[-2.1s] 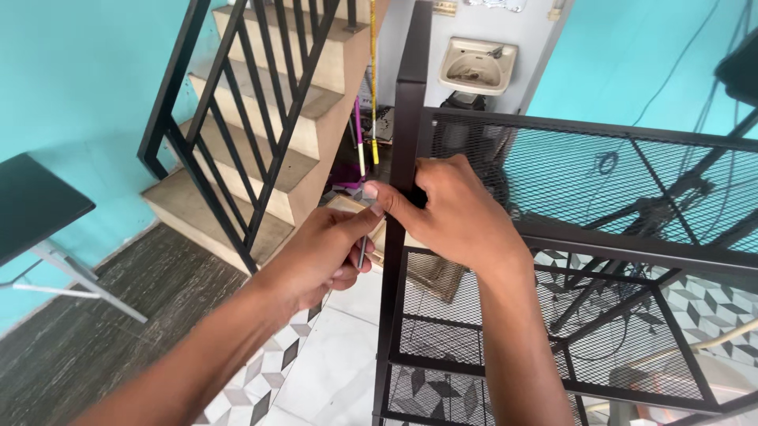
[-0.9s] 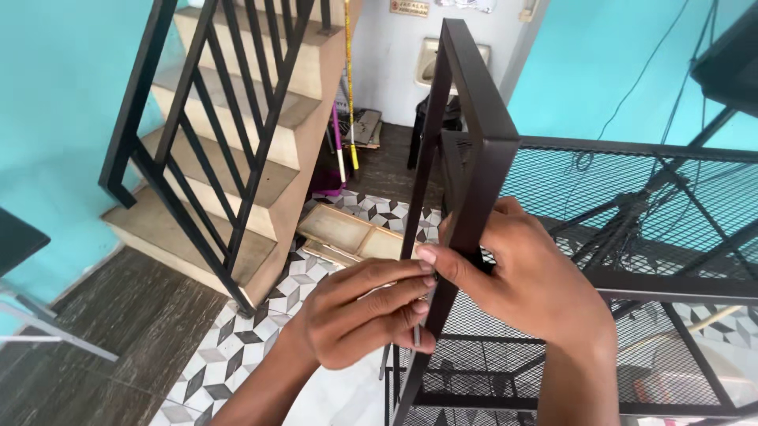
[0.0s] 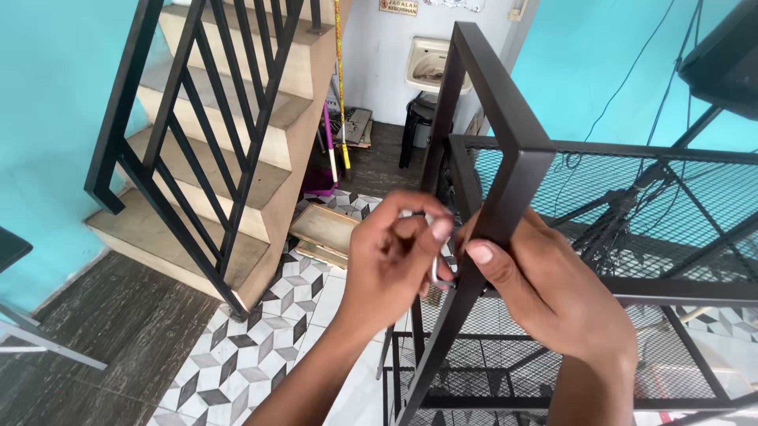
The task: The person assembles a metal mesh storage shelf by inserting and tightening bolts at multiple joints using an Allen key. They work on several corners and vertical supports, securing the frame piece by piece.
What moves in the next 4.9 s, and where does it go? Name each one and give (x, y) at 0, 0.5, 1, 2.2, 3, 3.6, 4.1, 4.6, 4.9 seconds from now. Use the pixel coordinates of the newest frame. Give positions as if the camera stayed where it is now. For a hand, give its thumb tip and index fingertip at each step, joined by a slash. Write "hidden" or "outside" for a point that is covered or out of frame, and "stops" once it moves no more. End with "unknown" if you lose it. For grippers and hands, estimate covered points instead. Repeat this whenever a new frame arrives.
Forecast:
silver Allen key: (435, 265) (433, 285) (442, 301) (441, 304) (435, 302) (431, 255) (440, 267) (439, 297) (444, 300)
left hand: (442, 230)/(440, 222) (441, 292)/(439, 288) (456, 333)/(452, 330) (447, 346)/(438, 313) (432, 345)/(432, 335) (424, 240)/(421, 224) (437, 271)/(435, 249) (434, 326)/(436, 293) (450, 349)/(459, 322)
right hand: (477, 246)/(467, 244) (480, 238)/(476, 236) (472, 242)/(504, 255) (484, 238)/(479, 232) (483, 241)/(478, 233) (476, 241)/(488, 247) (483, 240)/(481, 235) stops

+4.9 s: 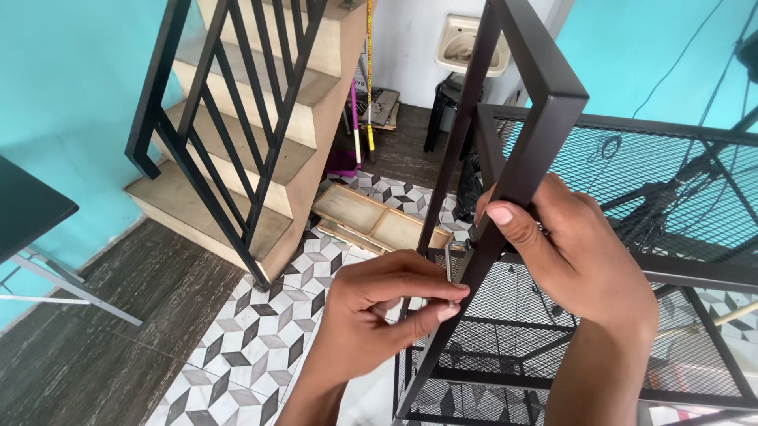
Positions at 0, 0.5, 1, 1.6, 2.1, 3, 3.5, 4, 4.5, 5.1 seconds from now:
silver Allen key: (449, 264) (443, 224) (449, 273) (442, 225) (441, 271) (447, 228) (445, 272) (453, 231) (442, 271) (468, 234)
left hand: (453, 311)/(463, 284) (439, 207)/(448, 200) (452, 327)/(444, 296) (440, 199)/(445, 191) (439, 318)/(439, 293) (455, 190)/(459, 176) (447, 314)/(443, 313) (471, 193)/(463, 185) (436, 292)/(454, 302) (462, 227)/(465, 222)

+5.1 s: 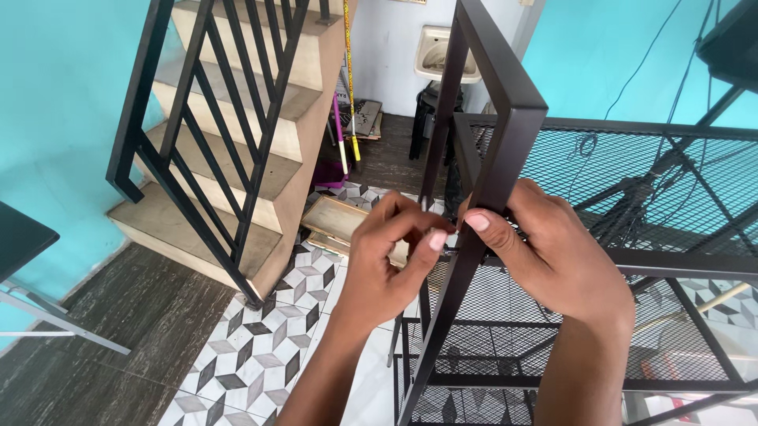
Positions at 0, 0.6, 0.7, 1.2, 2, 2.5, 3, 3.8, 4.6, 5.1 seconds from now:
silver Allen key: (449, 240) (435, 249) (433, 251) (421, 258) (390, 283) (471, 420) outside outside hidden hidden
small dark bolt: (452, 250) hidden hidden hidden hidden hidden hidden outside hidden hidden
left hand: (443, 234)/(446, 229) (457, 246)/(447, 250) (455, 245)/(443, 258) (452, 252)/(437, 252) (374, 272)/(381, 288) (498, 422)/(490, 423) outside outside outside outside
right hand: (473, 220)/(478, 218) (475, 229)/(472, 223) (471, 231)/(468, 226) (485, 264)/(482, 240) (499, 308)/(501, 295) outside/(507, 416) outside outside outside (526, 401)/(516, 391)

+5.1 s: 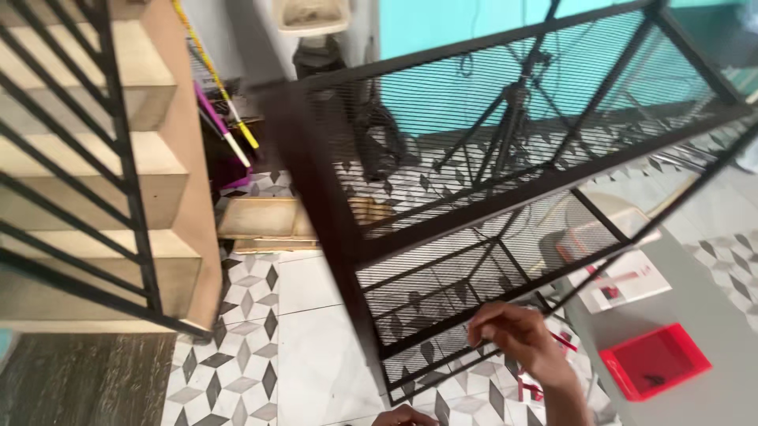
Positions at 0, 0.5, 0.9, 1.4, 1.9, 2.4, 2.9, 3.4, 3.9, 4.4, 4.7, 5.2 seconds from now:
silver Allen key: hidden hidden hidden (322, 145) (389, 58) (382, 50) (385, 54) (389, 67) (393, 79) (387, 71) (395, 80) (382, 70)
black metal mesh shelf panel: (521, 118) (521, 118) (521, 118) (521, 118) (543, 88) (548, 80) (543, 77) (546, 79) (534, 72) (553, 83) (555, 84) (541, 87)
left hand: (423, 418)/(428, 423) (344, 369)/(352, 362) (315, 286)/(324, 278) (338, 131)/(342, 125) (385, 62)/(388, 56) (385, 56)/(383, 48) (381, 56)/(376, 75) (382, 53)/(373, 87) (387, 46)/(392, 70) (396, 96)/(393, 69) (399, 84)/(383, 62) (387, 27)/(371, 35)
right hand: (487, 331)/(476, 326) (413, 239)/(402, 226) (529, 254)/(514, 231) (435, 67)/(420, 35) (406, 54)/(429, 66) (406, 51)/(424, 62) (401, 51)/(408, 58) (400, 51)/(406, 58) (401, 36)/(428, 52) (405, 50)/(412, 62) (407, 53)/(418, 67) (408, 61)/(415, 60)

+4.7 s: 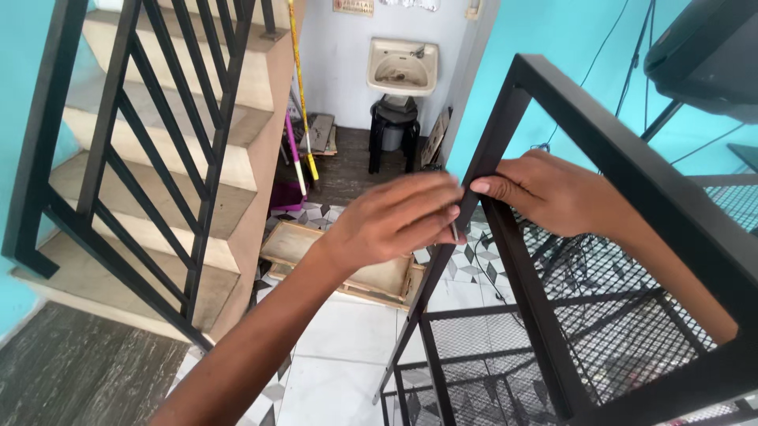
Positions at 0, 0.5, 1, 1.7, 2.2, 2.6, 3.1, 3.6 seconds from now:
silver Allen key: (455, 228) (443, 199) (435, 178) (442, 194) (440, 200) (446, 205) (457, 212) (440, 183)
black metal mesh shelf panel: (663, 290) (639, 283) (632, 277) (618, 249) (596, 256) (598, 253) stops
left hand: (459, 232)/(445, 208) (462, 169)/(441, 170) (430, 149)/(437, 144) (442, 203)/(433, 202) (441, 203)/(425, 212) (449, 201)/(425, 212) (463, 221)/(473, 197) (436, 165)/(443, 165)
right hand: (478, 186)/(486, 196) (477, 194)/(485, 188) (470, 195)/(481, 188) (467, 193)/(488, 193) (492, 193)/(489, 188) (509, 167)/(534, 204) (514, 161)/(530, 200) (520, 161)/(536, 203)

